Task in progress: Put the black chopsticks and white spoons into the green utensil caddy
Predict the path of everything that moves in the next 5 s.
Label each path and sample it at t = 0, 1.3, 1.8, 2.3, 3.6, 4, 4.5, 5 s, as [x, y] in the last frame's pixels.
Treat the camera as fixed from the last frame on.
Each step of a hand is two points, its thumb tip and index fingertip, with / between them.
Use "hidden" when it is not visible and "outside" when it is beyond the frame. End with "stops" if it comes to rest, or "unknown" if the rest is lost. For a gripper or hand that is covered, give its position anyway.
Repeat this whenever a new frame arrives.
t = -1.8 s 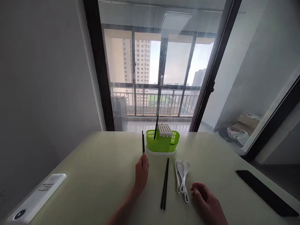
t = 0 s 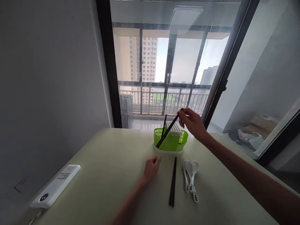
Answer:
pair of black chopsticks: [169, 129] [164, 125] stops
pair of black chopsticks: [173, 181] [173, 181] [167, 167] [163, 162] [168, 152] [161, 150] [175, 154] [170, 160]
left hand: [162, 156]/[155, 164] [175, 178]/[168, 180] [164, 173]/[163, 168] [157, 164]/[157, 162] [169, 159]/[172, 160] [163, 155]/[166, 161] [169, 162]/[171, 171] [173, 162]/[175, 166]
right hand: [179, 112]/[180, 117] [185, 158]/[181, 157] [219, 185]/[216, 183] [216, 186]/[213, 182] [213, 187]/[209, 185] [212, 187]/[209, 184] [213, 187]/[209, 184] [195, 185]/[192, 185]

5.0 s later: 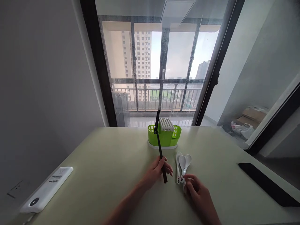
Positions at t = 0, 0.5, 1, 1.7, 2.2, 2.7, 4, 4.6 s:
pair of black chopsticks: [161, 157] [162, 158] [163, 157] [166, 162] [161, 157] [142, 116] [156, 123] [155, 122]
left hand: [164, 158]/[167, 162] [166, 158]/[170, 162] [167, 162]/[172, 164] [166, 158]/[168, 160] [154, 150]/[156, 152] [138, 114]/[137, 114] unknown
right hand: [186, 179]/[183, 179] [174, 180]/[171, 174] [172, 181]/[171, 179] [177, 179]/[175, 180] [178, 178]/[176, 175] [179, 178]/[175, 181] [176, 179]/[173, 187] [176, 179]/[172, 187]

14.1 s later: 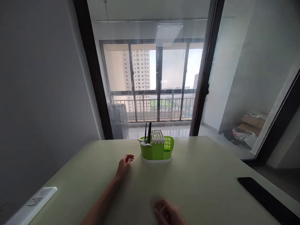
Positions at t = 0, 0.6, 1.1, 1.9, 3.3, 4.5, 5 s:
green utensil caddy: [157, 148] [157, 149] [170, 144] [180, 143] stops
left hand: [132, 159]/[135, 157] [134, 172]/[139, 172] [135, 173]/[140, 173] [136, 173]/[140, 175] [135, 173]/[139, 174] [133, 168]/[135, 169] [118, 156]/[119, 162]
right hand: [157, 204]/[155, 203] [165, 162]/[168, 153] [176, 154]/[180, 145] [179, 163]/[186, 156] [166, 173]/[165, 166] [162, 176]/[160, 168] [162, 181]/[158, 171]

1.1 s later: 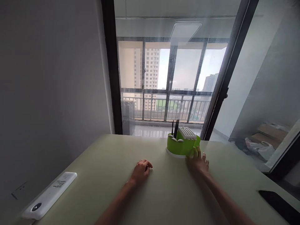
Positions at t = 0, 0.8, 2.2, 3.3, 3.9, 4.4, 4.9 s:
green utensil caddy: [183, 144] [194, 144] stops
left hand: [148, 168]/[152, 169] [150, 168]/[153, 170] [149, 168]/[152, 170] [147, 163]/[149, 164] [134, 149]/[134, 155] [137, 148]/[137, 154] [141, 151]/[142, 156]
right hand: [189, 155]/[193, 147] [192, 164]/[199, 158] [180, 172]/[177, 165] [175, 175]/[172, 166] [173, 180]/[169, 169] unknown

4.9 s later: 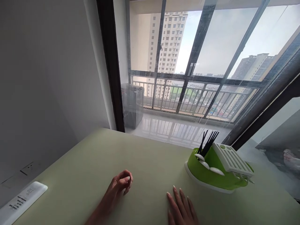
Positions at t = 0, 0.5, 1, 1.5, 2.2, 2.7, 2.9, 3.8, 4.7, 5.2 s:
left hand: [130, 177]/[130, 183] [139, 188]/[137, 193] [144, 189]/[140, 196] [146, 191]/[141, 197] [145, 194]/[140, 200] [145, 197]/[140, 203] [145, 198]/[140, 203] [145, 200]/[141, 204] [146, 200]/[143, 204] [146, 200]/[143, 201]
right hand: [170, 211]/[169, 194] [169, 214]/[167, 194] [171, 209]/[169, 192] [175, 211]/[169, 193] [177, 217]/[171, 198] [177, 219]/[171, 200] [176, 218]/[170, 200] [178, 218]/[173, 199] [224, 188]/[234, 173] unknown

